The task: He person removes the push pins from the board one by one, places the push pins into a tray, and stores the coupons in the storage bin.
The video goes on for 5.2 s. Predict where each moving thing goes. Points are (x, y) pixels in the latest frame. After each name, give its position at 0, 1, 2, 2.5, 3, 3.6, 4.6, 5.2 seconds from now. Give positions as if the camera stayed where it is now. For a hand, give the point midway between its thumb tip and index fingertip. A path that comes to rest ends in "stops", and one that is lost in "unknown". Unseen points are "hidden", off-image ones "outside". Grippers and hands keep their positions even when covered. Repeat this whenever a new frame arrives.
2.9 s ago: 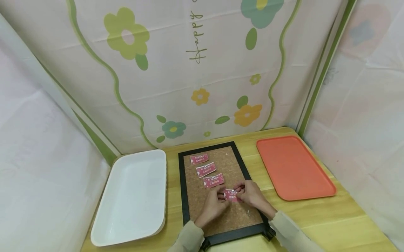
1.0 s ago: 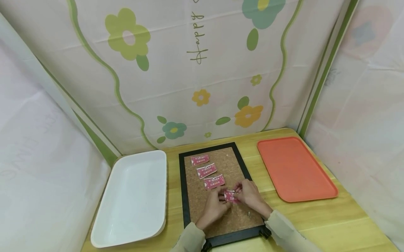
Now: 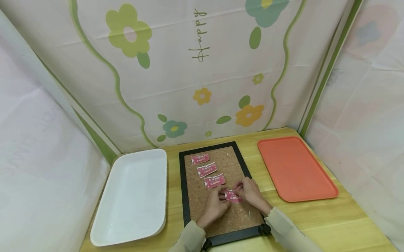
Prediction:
pink coupon: (234, 196) (235, 198) (224, 186) (212, 177) (189, 168) (166, 164) (149, 166) (143, 171)
small push pin: (234, 188) (235, 188) (238, 181) (246, 178) (254, 173) (265, 169) (283, 170) (288, 174)
left hand: (230, 196) (230, 197) (217, 186) (204, 177) (181, 168) (157, 166) (140, 169) (135, 175)
right hand: (235, 192) (235, 193) (238, 184) (246, 179) (254, 175) (265, 171) (284, 171) (290, 176)

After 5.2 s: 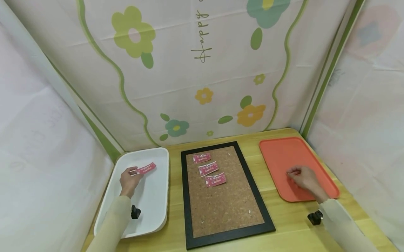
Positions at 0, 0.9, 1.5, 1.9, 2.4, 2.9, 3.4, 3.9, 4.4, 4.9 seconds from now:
left hand: (138, 173) (138, 176) (141, 174) (145, 169) (152, 164) (161, 159) (172, 158) (182, 158) (192, 163) (198, 169)
right hand: (290, 175) (290, 178) (287, 171) (282, 167) (273, 163) (262, 161) (252, 159) (243, 161) (238, 163) (229, 167)

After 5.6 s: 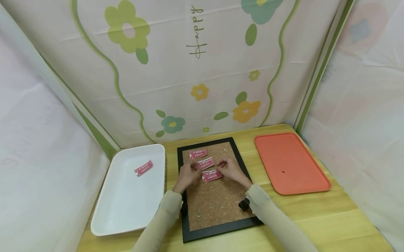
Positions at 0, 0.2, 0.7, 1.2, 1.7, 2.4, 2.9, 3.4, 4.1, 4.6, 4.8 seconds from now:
right hand: (217, 168) (217, 169) (214, 172) (213, 174) (212, 175) (213, 174) (212, 174) stops

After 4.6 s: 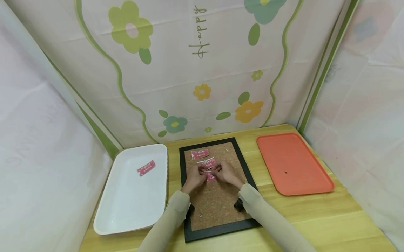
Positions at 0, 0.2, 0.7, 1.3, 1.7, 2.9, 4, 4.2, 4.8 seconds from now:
pink coupon: (212, 177) (212, 177) (212, 176) (211, 173) (209, 170) (191, 162) (164, 159) (159, 160) (152, 162)
small push pin: (213, 171) (213, 171) (214, 171) (215, 170) (219, 167) (233, 160) (257, 158) (259, 159) (271, 160)
left hand: (207, 174) (207, 174) (207, 174) (205, 170) (201, 167) (183, 159) (154, 159) (150, 160) (142, 163)
right hand: (213, 173) (212, 173) (213, 173) (215, 172) (218, 169) (234, 161) (258, 160) (261, 160) (272, 162)

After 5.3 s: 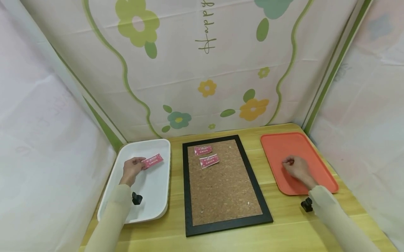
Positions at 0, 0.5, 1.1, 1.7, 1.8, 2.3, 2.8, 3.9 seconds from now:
left hand: (143, 164) (141, 166) (140, 168) (141, 168) (141, 168) (140, 166) (144, 157) (168, 146)
right hand: (285, 165) (291, 167) (292, 167) (292, 166) (292, 165) (288, 161) (278, 156) (251, 150)

